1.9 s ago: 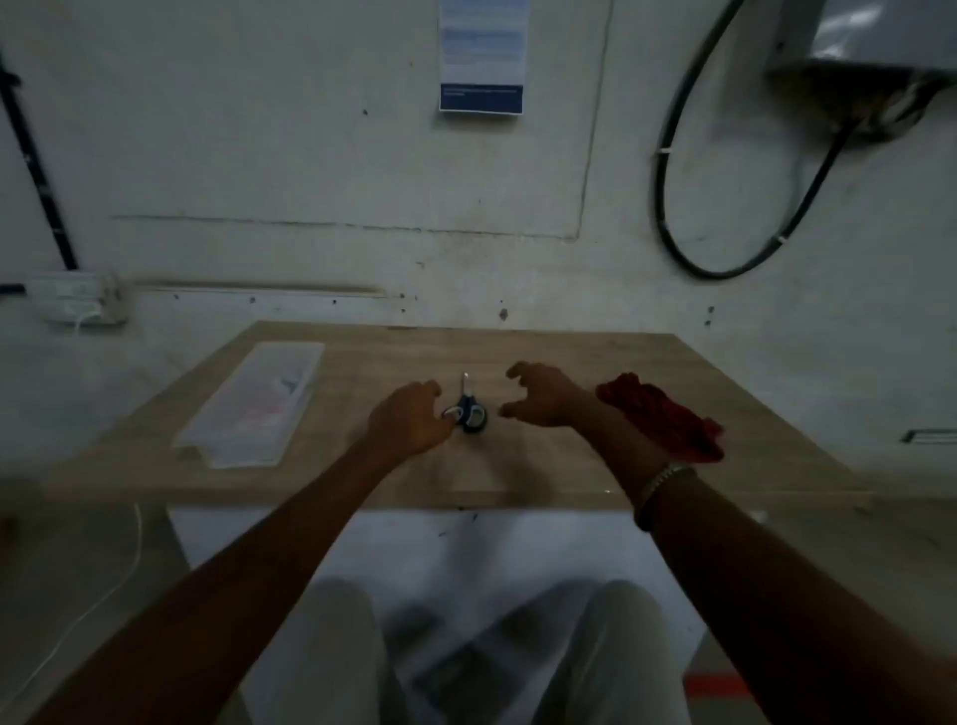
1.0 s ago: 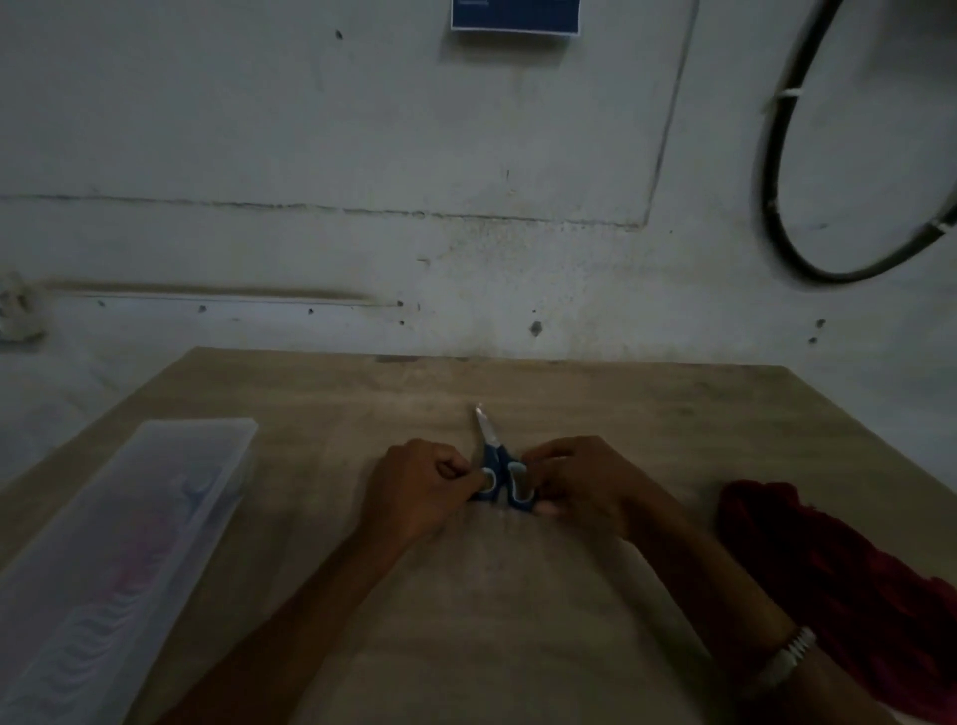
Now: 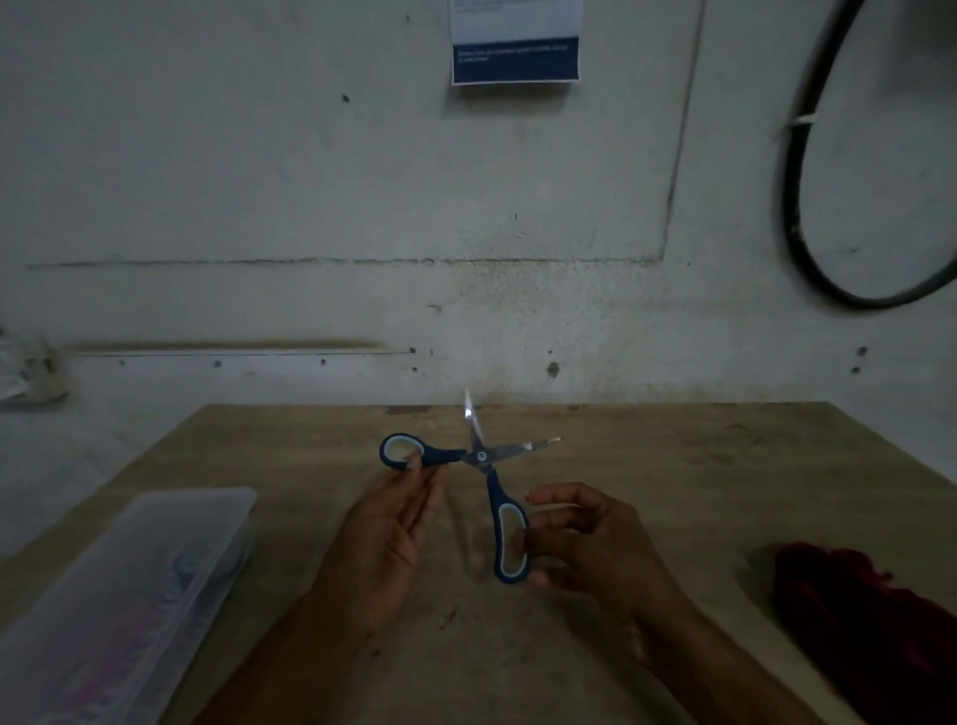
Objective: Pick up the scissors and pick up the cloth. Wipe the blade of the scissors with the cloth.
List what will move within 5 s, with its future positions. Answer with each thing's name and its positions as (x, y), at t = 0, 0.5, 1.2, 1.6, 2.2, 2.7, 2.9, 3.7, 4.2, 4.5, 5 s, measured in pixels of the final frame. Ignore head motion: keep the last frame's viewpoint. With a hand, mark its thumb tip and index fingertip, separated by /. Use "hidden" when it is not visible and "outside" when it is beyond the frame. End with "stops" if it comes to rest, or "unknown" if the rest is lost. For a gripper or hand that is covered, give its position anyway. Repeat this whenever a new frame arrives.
blue-handled scissors: (481, 457) (447, 494) (473, 499) (477, 500) (472, 491) stops
dark red cloth: (870, 635) (870, 635) (849, 612) (955, 687) (685, 622) (697, 618) (715, 624) (724, 620) (725, 621) (718, 618) (728, 616)
left hand: (420, 470)/(436, 457) (445, 488)/(454, 475) (469, 493)/(477, 485) (473, 500)/(479, 492) (472, 493)/(475, 489) (473, 504)/(475, 486) (471, 503)/(475, 486) (467, 499)/(470, 483) stops
right hand: (522, 547)/(526, 510) (513, 554)/(527, 531) (828, 616)/(889, 618) (858, 508)/(878, 509) (514, 504)/(507, 496) (512, 509)/(494, 490) (536, 496)/(530, 454) (536, 533)/(533, 461) (541, 527)/(536, 457) (517, 555)/(499, 481) (534, 531)/(523, 463)

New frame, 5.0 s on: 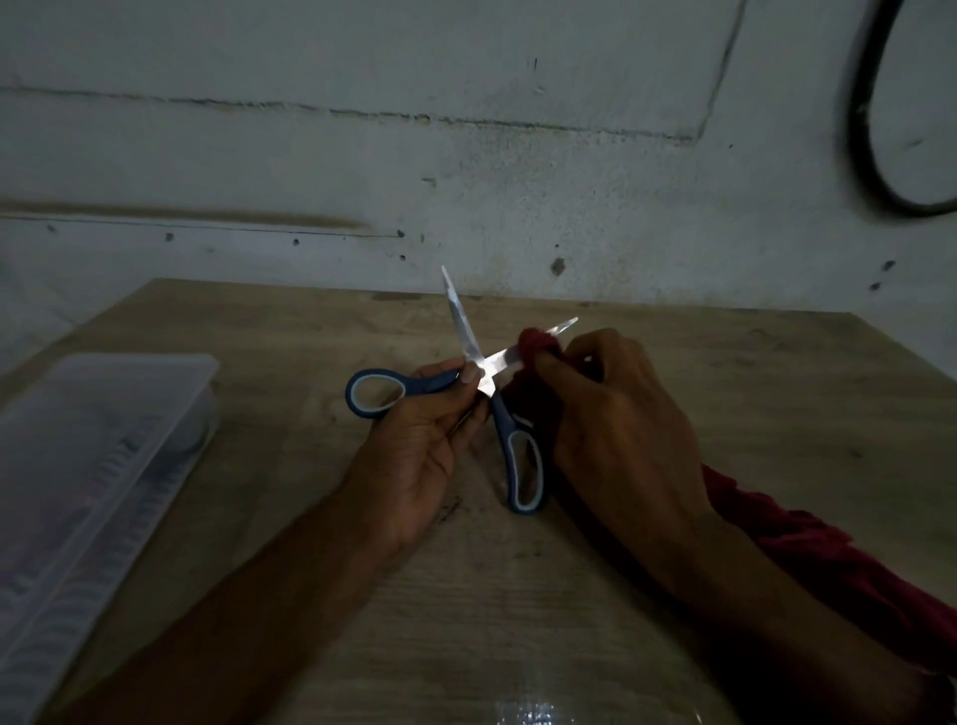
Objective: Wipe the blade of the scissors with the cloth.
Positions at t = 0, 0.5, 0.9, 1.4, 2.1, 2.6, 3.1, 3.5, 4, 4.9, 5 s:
blue-handled scissors: (484, 372) (483, 372) (483, 372) (479, 371) (481, 369) (471, 367) (461, 359) (459, 365) (477, 361) (492, 375) (499, 375)
dark red cloth: (748, 516) (755, 518) (576, 437) (737, 510) (748, 516) (738, 521) (741, 529) (766, 526) (566, 466) (576, 504) (589, 508)
left hand: (477, 382)/(476, 362) (476, 381)/(475, 364) (475, 382)/(475, 360) (473, 379)/(472, 361) (475, 380)/(472, 360) (470, 380)/(470, 357) (460, 376)/(466, 353) (454, 366)/(458, 352) (469, 364)/(475, 349) (487, 381)/(493, 367) (490, 380)/(498, 367)
right hand: (550, 423)/(543, 346) (557, 397)/(542, 335) (578, 393)/(558, 341) (537, 432)/(520, 356) (552, 410)/(546, 351) (521, 439)/(504, 362) (509, 452)/(481, 381) (605, 359)/(603, 297) (566, 360)/(546, 331) (533, 382)/(528, 385) (567, 358)/(560, 359)

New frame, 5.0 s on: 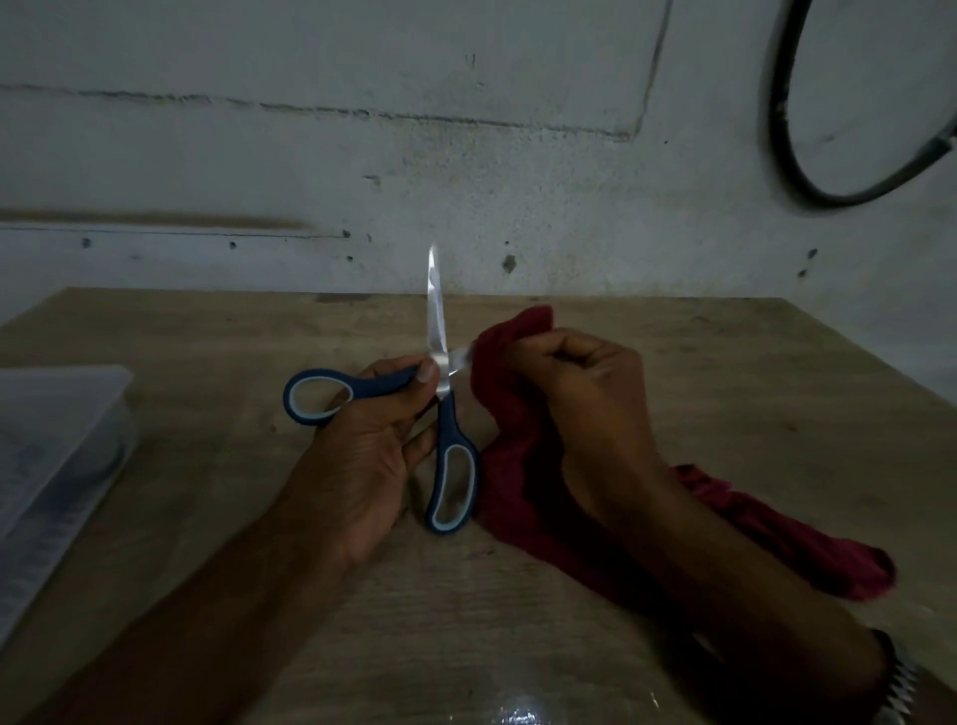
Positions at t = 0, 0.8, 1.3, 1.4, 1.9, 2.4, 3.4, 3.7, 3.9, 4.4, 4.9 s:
blue-handled scissors: (441, 369) (440, 359) (443, 374) (443, 373) (435, 372) (411, 361) (441, 371) (413, 365) (393, 371) (429, 373) (444, 404)
dark red cloth: (541, 501) (676, 502) (562, 504) (671, 499) (666, 494) (566, 489) (674, 505) (583, 491) (602, 478) (667, 497) (539, 484)
left hand: (432, 375)/(441, 362) (435, 371)/(444, 355) (436, 381)/(442, 363) (440, 377)/(442, 364) (435, 382)/(441, 364) (409, 365)/(410, 351) (435, 380)/(442, 362) (405, 362)/(415, 361) (382, 353)/(392, 356) (437, 362)/(414, 298) (441, 382)/(433, 316)
right hand: (512, 349)/(505, 350) (472, 370)/(473, 360) (541, 320)/(546, 332) (482, 362)/(490, 368) (468, 366)/(479, 376) (569, 320)/(571, 331) (490, 361)/(499, 373) (589, 324)/(595, 331) (618, 290)/(631, 291) (450, 376)/(463, 379) (501, 351)/(498, 361)

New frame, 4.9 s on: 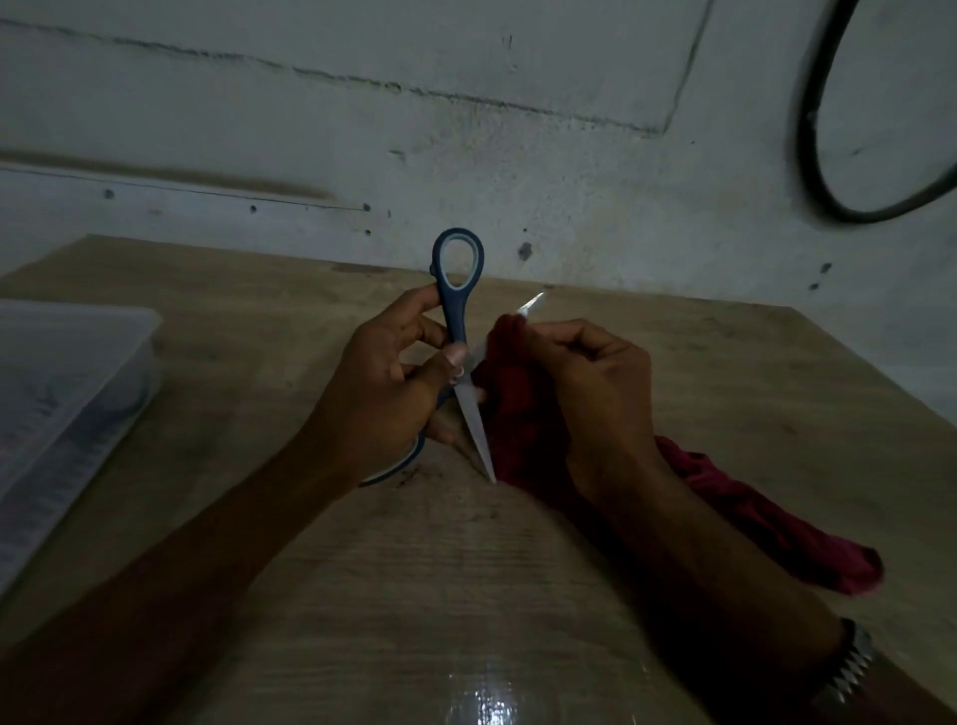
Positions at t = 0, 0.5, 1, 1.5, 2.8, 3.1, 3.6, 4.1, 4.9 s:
dark red cloth: (546, 456) (543, 456) (569, 455) (539, 456) (542, 461) (565, 471) (545, 463) (574, 475) (589, 472)
left hand: (461, 350)/(458, 286) (465, 360)/(468, 293) (465, 360)/(466, 293) (463, 359)/(465, 295) (463, 359)/(467, 320) (464, 356)/(471, 315) (459, 356)/(470, 318) (462, 352)/(465, 315) (464, 357)/(462, 315)
right hand: (521, 326)/(516, 336) (513, 337)/(512, 354) (571, 311)/(563, 324) (496, 351)/(496, 364) (494, 350)/(507, 359) (539, 311)/(545, 323) (496, 350)/(510, 353) (547, 327)/(549, 323) (574, 308)/(581, 311)

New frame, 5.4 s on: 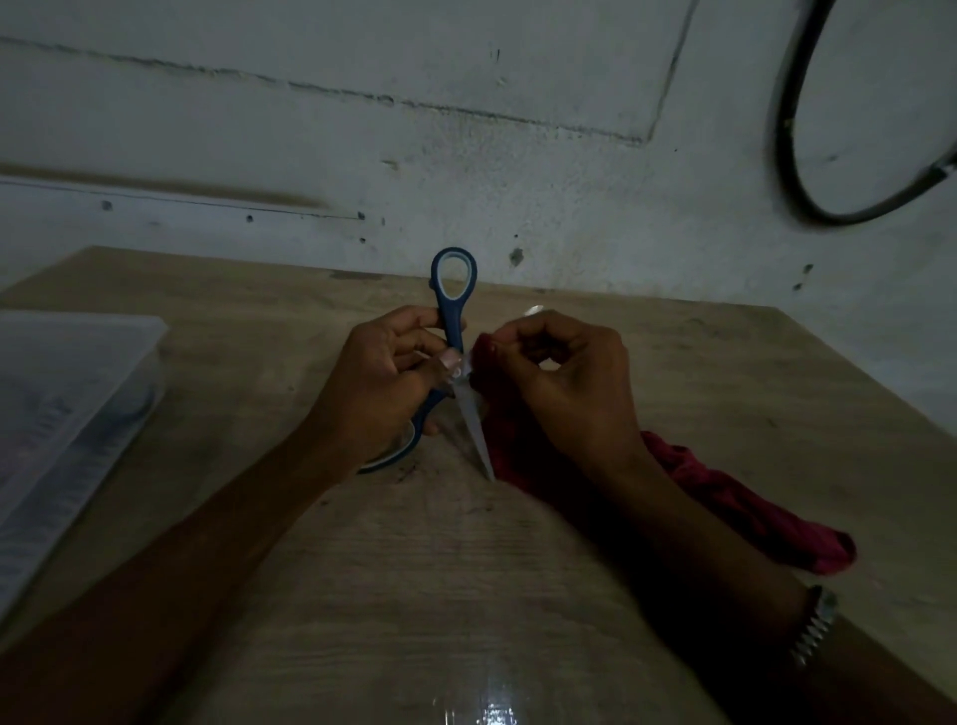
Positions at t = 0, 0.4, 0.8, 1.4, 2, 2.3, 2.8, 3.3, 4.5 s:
blue-handled scissors: (459, 372) (459, 376) (463, 378) (465, 370) (413, 340) (454, 378) (457, 328) (439, 297) (468, 344)
dark red cloth: (546, 463) (663, 482) (558, 464) (547, 466) (571, 466) (586, 479) (593, 475) (562, 475) (539, 468)
left hand: (455, 357)/(455, 323) (458, 361)/(457, 323) (458, 365)/(461, 323) (459, 356)/(464, 314) (415, 338)/(455, 315) (454, 378)/(488, 374) (416, 335)/(457, 337) (396, 328)/(420, 298) (465, 352)/(465, 336)
right hand: (498, 343)/(494, 343) (489, 362)/(484, 360) (538, 311)/(538, 317) (492, 350)/(494, 351) (540, 329)/(538, 334) (522, 376)/(522, 369) (547, 352)/(540, 355) (510, 352)/(502, 350) (503, 340)/(506, 342)

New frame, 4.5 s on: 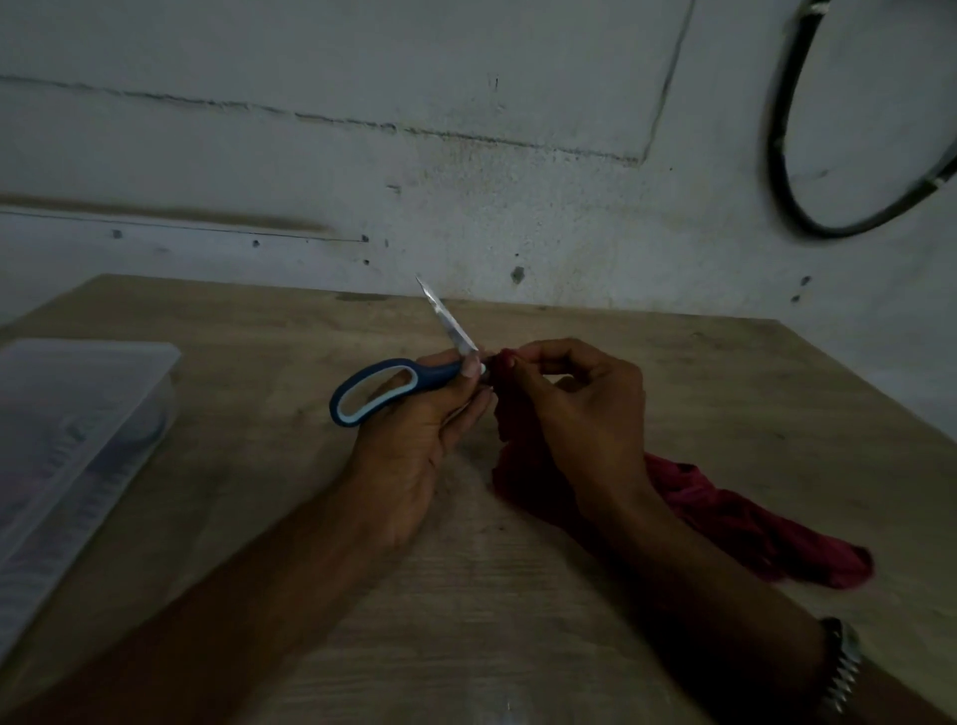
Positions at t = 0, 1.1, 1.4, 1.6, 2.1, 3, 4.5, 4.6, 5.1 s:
dark red cloth: (550, 486) (569, 485) (561, 489) (561, 489) (556, 488) (583, 481) (577, 484) stops
right hand: (512, 358)/(515, 360) (527, 348)/(525, 354) (508, 358)/(506, 361) (528, 350)/(527, 353) (519, 350)/(517, 355) (556, 340)/(557, 344) (558, 348)/(559, 353) (560, 344)/(559, 348) (540, 353)/(545, 354)

